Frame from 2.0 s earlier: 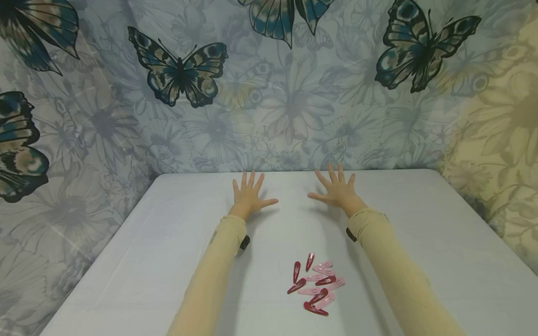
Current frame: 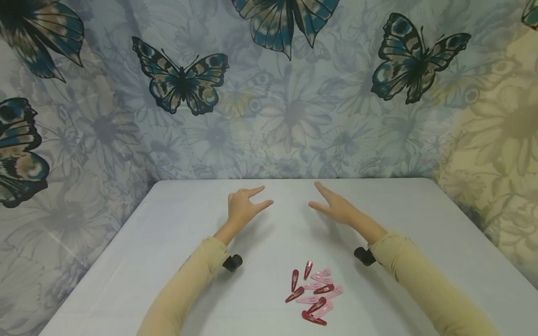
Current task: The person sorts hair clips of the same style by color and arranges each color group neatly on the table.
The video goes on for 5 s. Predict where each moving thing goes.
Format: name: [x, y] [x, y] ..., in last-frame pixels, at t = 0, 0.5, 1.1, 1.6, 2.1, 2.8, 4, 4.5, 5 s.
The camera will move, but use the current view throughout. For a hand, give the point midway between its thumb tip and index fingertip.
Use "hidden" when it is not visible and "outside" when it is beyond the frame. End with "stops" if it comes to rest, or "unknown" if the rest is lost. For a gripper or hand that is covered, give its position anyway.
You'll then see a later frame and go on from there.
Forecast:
left hand: [276, 194] [280, 206] [280, 222] [287, 239] [297, 253] [302, 264] [304, 267] [304, 272] [303, 275]
right hand: [320, 192] [314, 195] [319, 215] [323, 229] [322, 242] [317, 259] [314, 266] stops

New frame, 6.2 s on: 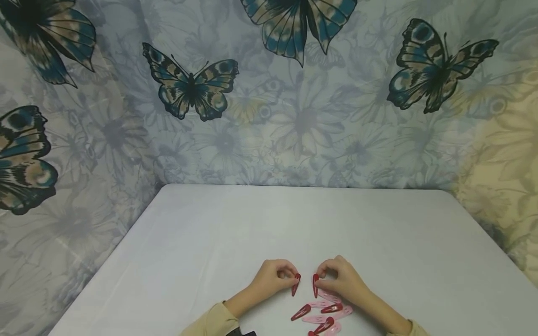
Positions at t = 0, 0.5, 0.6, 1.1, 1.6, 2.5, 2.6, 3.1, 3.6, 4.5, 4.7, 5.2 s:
dark red snap hair clip: [296, 285] [295, 285] [295, 285] [296, 281] [294, 281] [291, 278] [291, 276] [285, 266] [276, 254] [257, 237] [250, 232] [237, 224]
left hand: [306, 280] [305, 280] [305, 280] [305, 276] [304, 276] [300, 275] [299, 274] [293, 264] [285, 253] [266, 236] [258, 232] [244, 223]

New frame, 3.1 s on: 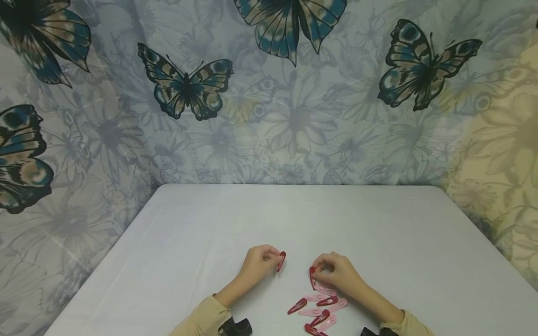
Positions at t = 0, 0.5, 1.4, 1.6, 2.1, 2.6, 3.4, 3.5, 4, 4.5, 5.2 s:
dark red snap hair clip: [281, 261] [271, 250] [253, 234] [246, 229] [233, 221] [229, 218] stops
left hand: [289, 259] [281, 248] [261, 233] [253, 229] [240, 220] [237, 216] stops

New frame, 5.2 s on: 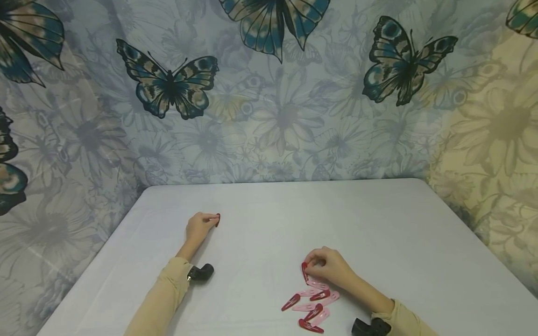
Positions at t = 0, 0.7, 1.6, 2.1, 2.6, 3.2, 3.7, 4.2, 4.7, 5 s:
dark red snap hair clip: [305, 273] [306, 272] [305, 268] [304, 262] [295, 247] [282, 229] [268, 222] [254, 219] [242, 214] [236, 218]
right hand: [313, 269] [314, 268] [313, 264] [310, 258] [303, 243] [291, 227] [278, 219] [263, 216] [251, 211] [245, 215]

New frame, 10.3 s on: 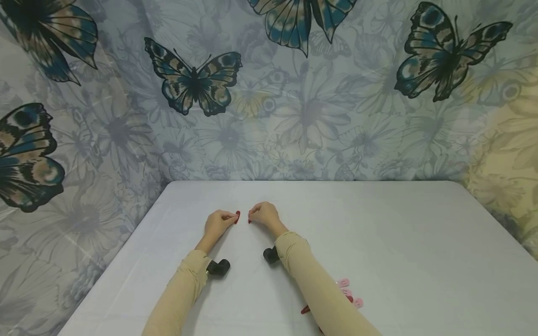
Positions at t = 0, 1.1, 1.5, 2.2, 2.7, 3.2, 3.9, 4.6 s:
right hand: [257, 217] [266, 201] [263, 204] [273, 218] [287, 224] [303, 235] [319, 252] [319, 288]

